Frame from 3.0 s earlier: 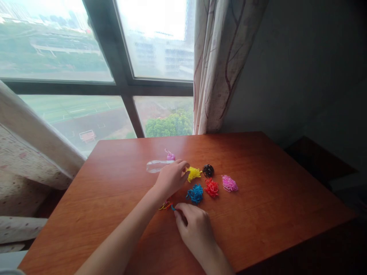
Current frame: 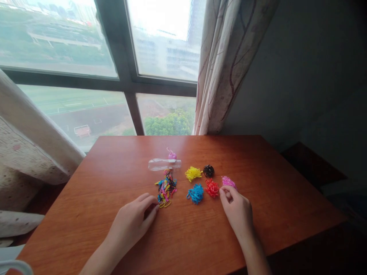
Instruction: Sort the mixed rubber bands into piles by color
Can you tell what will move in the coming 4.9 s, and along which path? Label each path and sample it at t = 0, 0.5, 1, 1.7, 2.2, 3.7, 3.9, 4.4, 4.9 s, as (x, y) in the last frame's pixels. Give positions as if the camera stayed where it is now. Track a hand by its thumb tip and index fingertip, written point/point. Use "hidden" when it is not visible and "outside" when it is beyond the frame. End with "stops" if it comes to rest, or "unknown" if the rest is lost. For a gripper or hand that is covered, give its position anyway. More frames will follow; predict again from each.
yellow rubber band: (167, 204) (167, 204) (169, 204) (191, 175) hidden hidden hidden hidden hidden
pink rubber band: hidden hidden hidden hidden hidden (165, 198) (171, 199) (234, 189) (234, 186)
left hand: (156, 205)/(158, 209) (156, 206)/(158, 209) (164, 206)/(168, 208) (188, 175)/(187, 178) (185, 173)/(185, 176) (155, 203)/(158, 204) stops
right hand: (222, 190)/(221, 193) (219, 189)/(218, 191) (188, 210)/(183, 213) (185, 216)/(180, 222) (185, 217)/(180, 222) (174, 202)/(170, 205) (177, 204)/(173, 207) (238, 190)/(237, 191) (237, 186)/(235, 187)

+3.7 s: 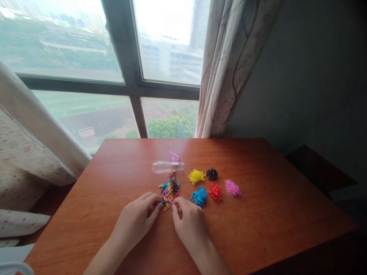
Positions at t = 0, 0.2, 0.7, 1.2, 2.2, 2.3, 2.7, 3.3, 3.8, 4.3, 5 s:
pink rubber band: (169, 201) (175, 202) (238, 193) (238, 189) hidden hidden hidden hidden hidden hidden hidden
yellow rubber band: hidden hidden hidden hidden hidden (162, 200) (162, 201) (184, 197) (195, 180) hidden hidden
left hand: (159, 206)/(161, 206) (160, 205)/(162, 208) (160, 204)/(160, 208) (161, 204)/(160, 208) (158, 204)/(162, 202) (158, 204)/(160, 203) (158, 204)/(159, 206) (183, 197)/(186, 201) (191, 191)/(194, 194) (160, 198)/(162, 199) (159, 204)/(160, 208)
right hand: (177, 205)/(173, 208) (181, 206)/(177, 210) (242, 194)/(241, 195) (241, 190)/(239, 190) (191, 211)/(186, 212) (191, 211)/(186, 212) (191, 212)/(186, 213) (190, 219)/(185, 225) (191, 219)/(184, 222) (189, 218)/(184, 221) (172, 211)/(168, 211)

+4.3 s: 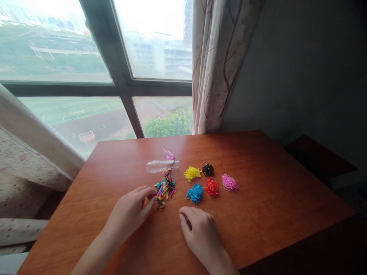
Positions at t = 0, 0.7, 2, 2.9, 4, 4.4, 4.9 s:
black rubber band: hidden (162, 205) (211, 165) hidden hidden hidden hidden
left hand: (155, 198)/(158, 199) (154, 204)/(156, 207) (153, 204)/(157, 205) (153, 206)/(157, 205) (155, 204)/(161, 202) (155, 203)/(158, 204) (158, 205)/(162, 206)
right hand: (185, 216)/(180, 219) (168, 210)/(164, 210) (215, 166)/(214, 167) (192, 194)/(188, 197) (181, 211)/(176, 216) (179, 211)/(175, 213) (169, 204)/(164, 204)

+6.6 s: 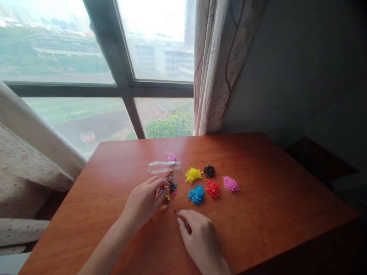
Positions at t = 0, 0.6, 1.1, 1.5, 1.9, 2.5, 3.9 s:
black rubber band: (175, 212) (211, 181) (211, 167) hidden hidden hidden hidden
left hand: (165, 189)/(168, 188) (156, 201)/(160, 198) (156, 202)/(160, 201) (154, 202)/(157, 201) (158, 201)/(160, 201) (155, 200)/(158, 200) (161, 206)/(167, 206)
right hand: (183, 220)/(177, 219) (216, 186)/(213, 185) (215, 169)/(213, 168) (207, 182)/(203, 181) (185, 208)/(180, 209) (184, 211)/(178, 213) (240, 182)/(239, 182)

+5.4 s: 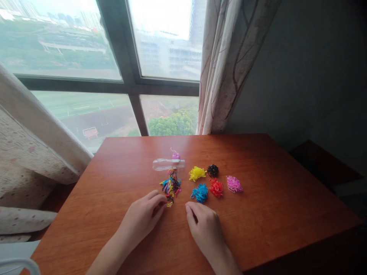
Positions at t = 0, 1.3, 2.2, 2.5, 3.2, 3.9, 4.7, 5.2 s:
black rubber band: hidden (171, 204) (179, 196) (217, 172) (215, 167) hidden hidden hidden
left hand: (163, 204)/(167, 206) (182, 176)/(182, 178) (161, 201)/(163, 202) (162, 201)/(166, 201) (163, 201)/(167, 201) (168, 207)/(169, 209) (168, 209)/(171, 212) (169, 210)/(173, 212)
right hand: (190, 207)/(185, 212) (185, 208)/(178, 211) (186, 199)/(182, 201) (221, 174)/(219, 176) (220, 169)/(217, 169) (192, 203)/(187, 206) (184, 210)/(179, 208) (183, 212)/(177, 211)

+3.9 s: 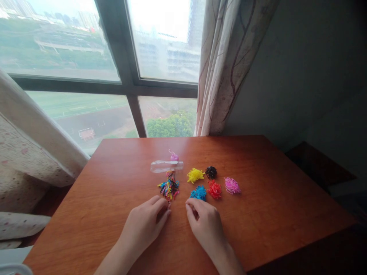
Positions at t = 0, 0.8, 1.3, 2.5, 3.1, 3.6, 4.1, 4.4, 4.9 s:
pale pink rubber band: (170, 205) (174, 210) (174, 211) (235, 179) (232, 176) stops
left hand: (166, 210)/(167, 212) (166, 212)/(170, 215) (167, 213)/(172, 214) (161, 208)/(166, 208) (157, 204)/(160, 205) (158, 207)/(163, 208) (161, 209)/(167, 209) (162, 209)/(168, 210) (160, 207)/(165, 207)
right hand: (191, 206)/(185, 208) (182, 212)/(178, 210) (181, 214)/(176, 214) (237, 181)/(234, 180) (208, 192)/(202, 192) (179, 208)/(173, 211) (175, 212)/(172, 208) (177, 209)/(172, 210) (177, 210)/(173, 210)

